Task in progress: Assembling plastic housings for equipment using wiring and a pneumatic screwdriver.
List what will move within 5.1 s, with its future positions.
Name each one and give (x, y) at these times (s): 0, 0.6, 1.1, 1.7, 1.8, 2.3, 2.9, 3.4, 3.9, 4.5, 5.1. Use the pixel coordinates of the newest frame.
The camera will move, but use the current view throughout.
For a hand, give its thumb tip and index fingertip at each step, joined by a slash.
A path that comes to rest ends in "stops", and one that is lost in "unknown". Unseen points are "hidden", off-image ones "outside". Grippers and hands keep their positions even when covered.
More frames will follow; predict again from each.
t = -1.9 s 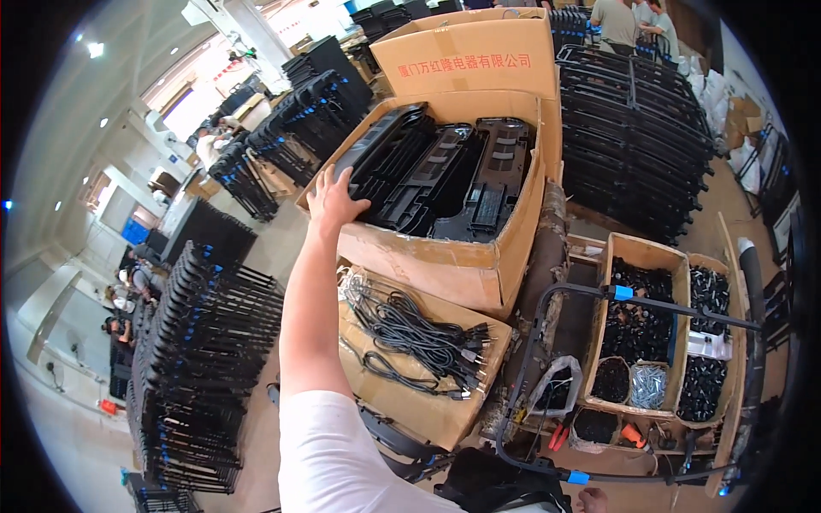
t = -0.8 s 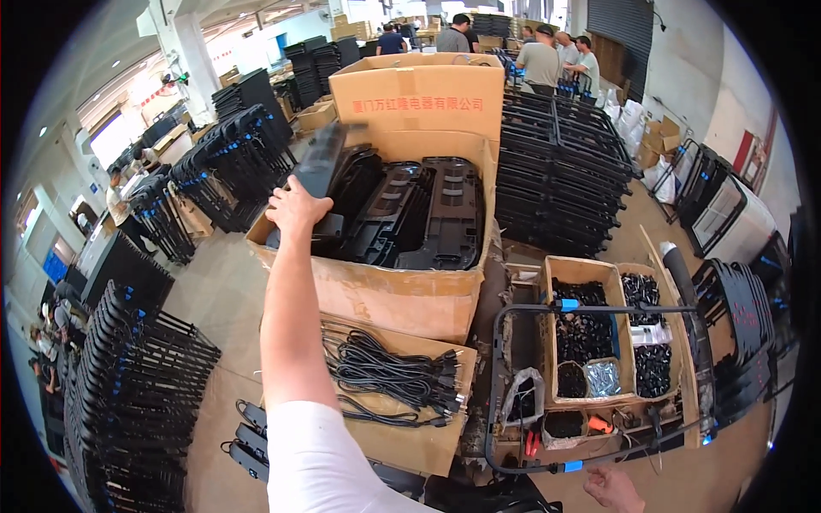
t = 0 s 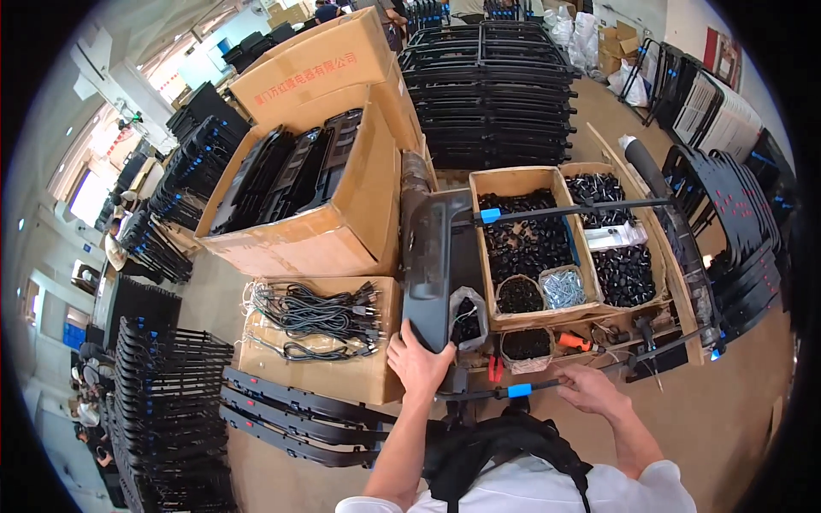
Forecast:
black plastic housing cover: (427, 263) (437, 292) (439, 309) stops
orange pneumatic screwdriver: (575, 341) (575, 341) (576, 344) (593, 342) (597, 349) (618, 404) (658, 379) (660, 341) (607, 296) (464, 293) (442, 288)
handful of small black screws: hidden hidden hidden hidden hidden (524, 353) (526, 349) (534, 342) (511, 336) (446, 339) (444, 331)
left hand: (445, 342)/(403, 315) (458, 359)/(417, 339) (494, 342)/(488, 328) (515, 362)/(522, 357) (518, 359)/(522, 357) (532, 343)/(533, 349) (532, 340)/(534, 346) (538, 328)/(544, 336) (512, 315)/(519, 311) (434, 320)/(446, 326) (427, 314)/(440, 311)
right hand: (559, 391)/(558, 376) (580, 402)/(577, 395) (567, 344)/(558, 349) (585, 340)/(583, 342) (587, 349)/(585, 348) (607, 409)/(616, 399) (631, 389)/(650, 365) (642, 348)/(653, 319) (591, 306)/(599, 267) (460, 311)/(457, 277) (439, 309)/(434, 277)

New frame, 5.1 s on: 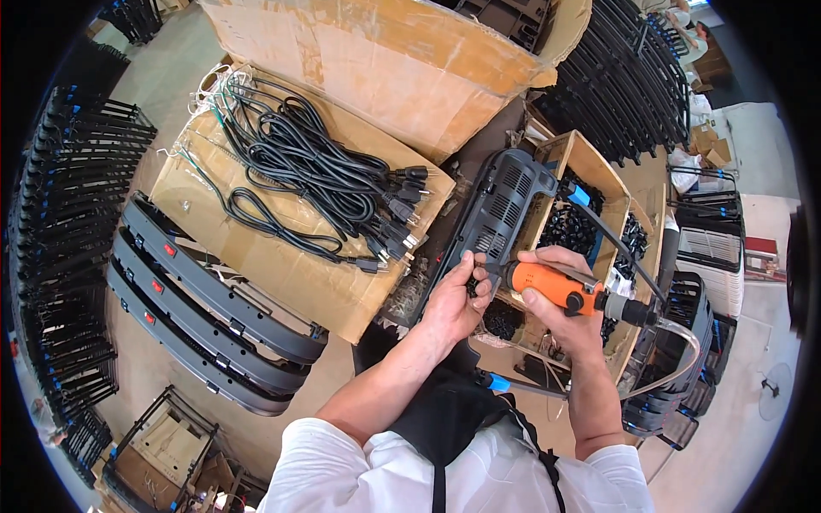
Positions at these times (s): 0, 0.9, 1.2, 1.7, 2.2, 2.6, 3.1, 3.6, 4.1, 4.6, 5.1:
orange pneumatic screwdriver: (561, 290) (556, 249) (549, 243) (545, 237) (543, 243) (523, 248) (503, 252) (503, 243) (588, 331) (556, 426) (532, 439)
left hand: (463, 252)/(480, 260) (443, 299)/(420, 293) (439, 296)/(422, 293) (440, 297)/(424, 294) (439, 301)/(424, 300) (440, 299)/(425, 298) (442, 298)/(427, 298) (443, 294)/(428, 292) (450, 317)/(461, 313) (476, 366)/(482, 380) (465, 374)/(476, 384)
right hand: (524, 295)/(542, 252) (526, 263)/(530, 221) (517, 254)/(523, 216) (513, 248)/(520, 212) (513, 254)/(518, 218) (494, 259)/(498, 224) (479, 264)/(479, 238) (477, 253)/(479, 228) (567, 335)/(589, 295) (532, 426)/(554, 406) (508, 439)/(524, 421)

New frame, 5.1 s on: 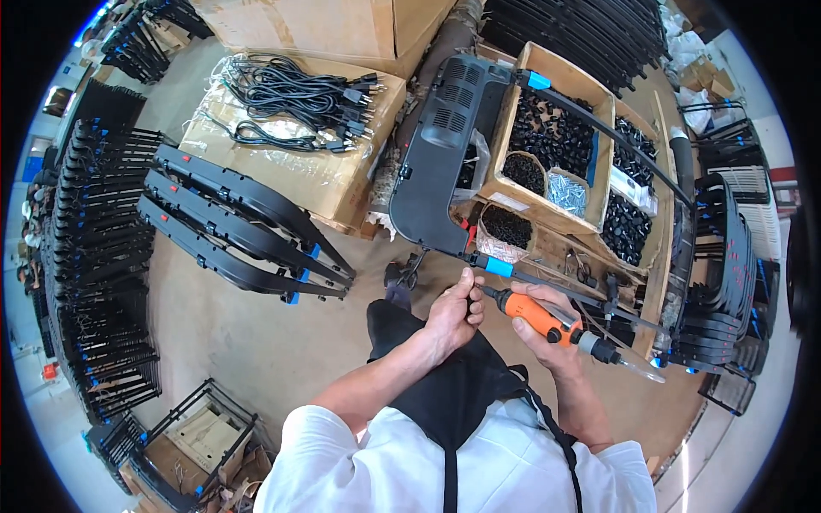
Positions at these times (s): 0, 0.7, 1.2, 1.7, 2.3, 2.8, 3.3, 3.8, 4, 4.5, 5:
orange pneumatic screwdriver: (545, 321) (539, 285) (533, 269) (512, 253) (505, 245) (496, 251) (496, 247) (538, 267) (529, 281) (506, 280) (471, 257)
handful of small black screws: hidden hidden hidden hidden hidden hidden (415, 295) (431, 298) (437, 299) (441, 288) (439, 294)
left hand: (463, 268)/(479, 281) (393, 224)/(377, 208) (406, 223)/(382, 205) (407, 223)/(382, 206) (406, 223)/(385, 206) (405, 222)/(386, 207) (409, 269)/(423, 270) (437, 279)/(454, 286) (437, 271)/(454, 278) (434, 260)/(451, 264) (434, 265)/(450, 273)
right hand: (516, 324)/(528, 292) (509, 287)/(522, 253) (506, 275)/(514, 239) (487, 265)/(489, 233) (481, 261)/(478, 235) (478, 269)/(470, 246) (481, 265)/(474, 241) (514, 279)/(518, 242) (503, 289)/(509, 254) (478, 293)/(480, 256) (448, 266)/(447, 231)

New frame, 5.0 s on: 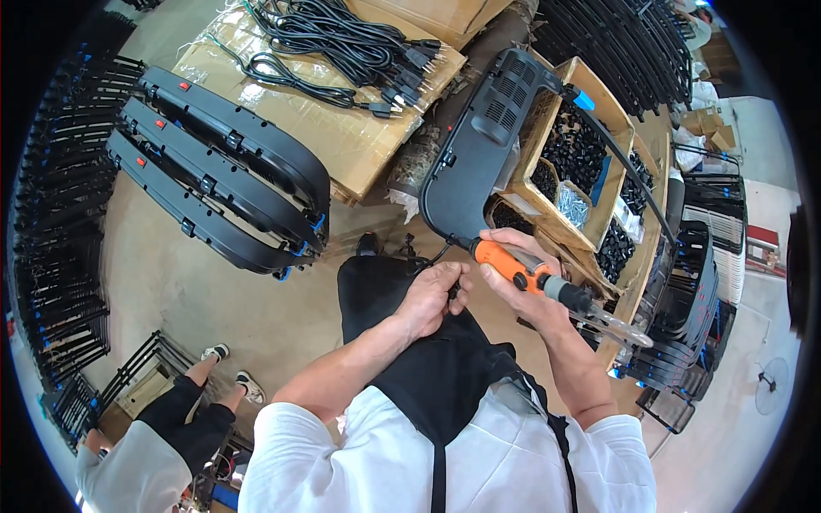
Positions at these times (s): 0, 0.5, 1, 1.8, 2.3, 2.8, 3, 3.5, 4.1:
orange pneumatic screwdriver: (514, 269) (505, 266) (538, 253) (502, 199) (486, 196) (572, 177) (609, 166) (641, 119) (616, 80)
handful of small black screws: (454, 291) hidden hidden (452, 250) hidden hidden hidden (564, 123) (561, 152)
left hand: (453, 260)/(468, 271) (443, 268)/(454, 270) (437, 226)/(447, 241) (454, 222)/(470, 232) (442, 230)/(457, 242) (436, 194)/(453, 204) (480, 155)/(494, 164) (555, 98)/(568, 105) (559, 133)/(569, 142)
right hand: (487, 272)/(494, 237) (479, 269)/(480, 244) (503, 259)/(510, 220) (472, 202)/(477, 172) (459, 202)/(463, 176) (543, 184)/(558, 144) (584, 171)/(595, 136) (621, 115)/(625, 96) (599, 77)/(601, 66)

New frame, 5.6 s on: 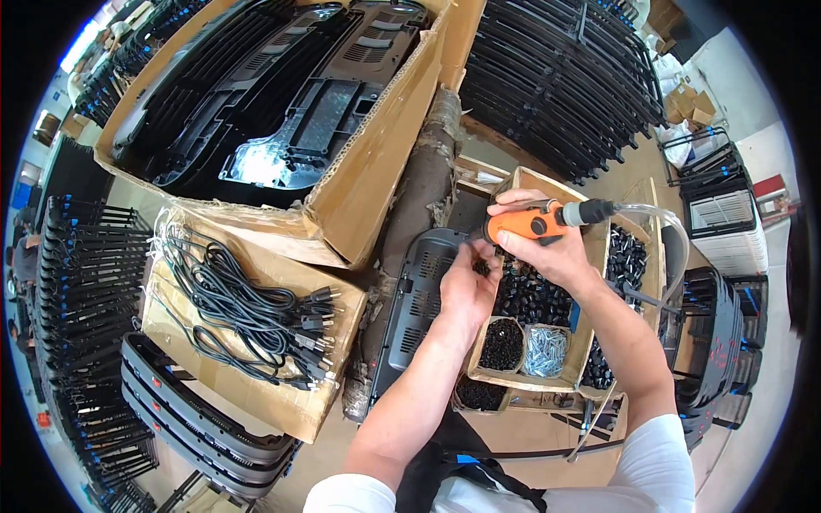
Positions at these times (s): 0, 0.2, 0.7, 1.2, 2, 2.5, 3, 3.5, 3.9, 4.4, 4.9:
orange pneumatic screwdriver: (527, 222) (510, 214) (498, 211) (494, 209) (520, 277) (504, 285) (467, 247) (450, 240) (440, 245) (501, 269) outside
handful of small black screws: (481, 267) (486, 297) (474, 323) (461, 316) (440, 305) (446, 294) (464, 318) (462, 386) hidden hidden hidden
left hand: (462, 243)/(477, 242) (475, 272)/(491, 274) (467, 299)/(483, 305) (464, 303)/(477, 306) (426, 277)/(443, 276) (427, 271)/(442, 265) (451, 292)/(470, 285) (463, 368)/(478, 363) (455, 387)/(467, 385) (455, 381)/(465, 383) (490, 415)/(480, 403)
right hand: (502, 239)/(503, 202) (482, 231)/(485, 196) (473, 231)/(474, 212) (470, 231)/(469, 200) (490, 295)/(490, 249) (476, 301)/(474, 258) (441, 264)/(443, 223) (424, 262)/(424, 226) (417, 267)/(417, 243) (464, 292)/(474, 251) outside

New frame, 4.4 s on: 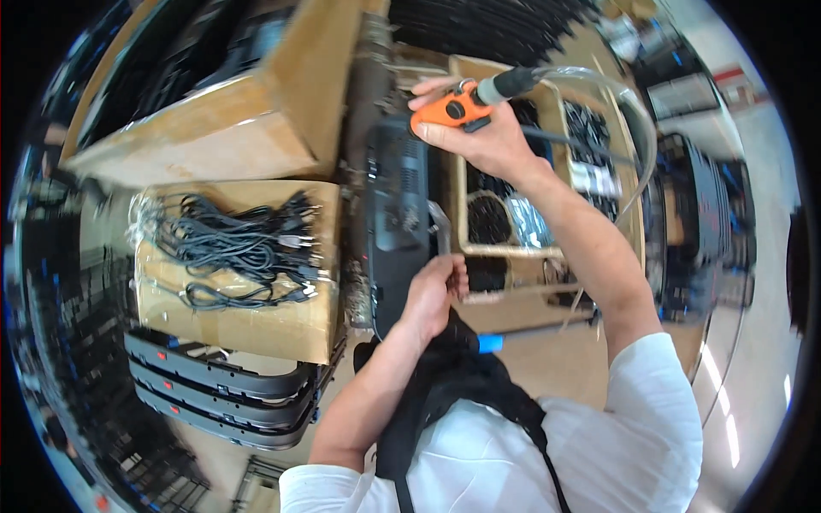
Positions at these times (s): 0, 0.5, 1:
orange pneumatic screwdriver: (454, 109) (647, 420) (557, 343)
left hand: (452, 259)/(462, 260) (498, 295)/(485, 288) (443, 354)/(438, 328)
right hand: (427, 135)/(426, 103) (634, 410)/(653, 391) (558, 335)/(556, 331)

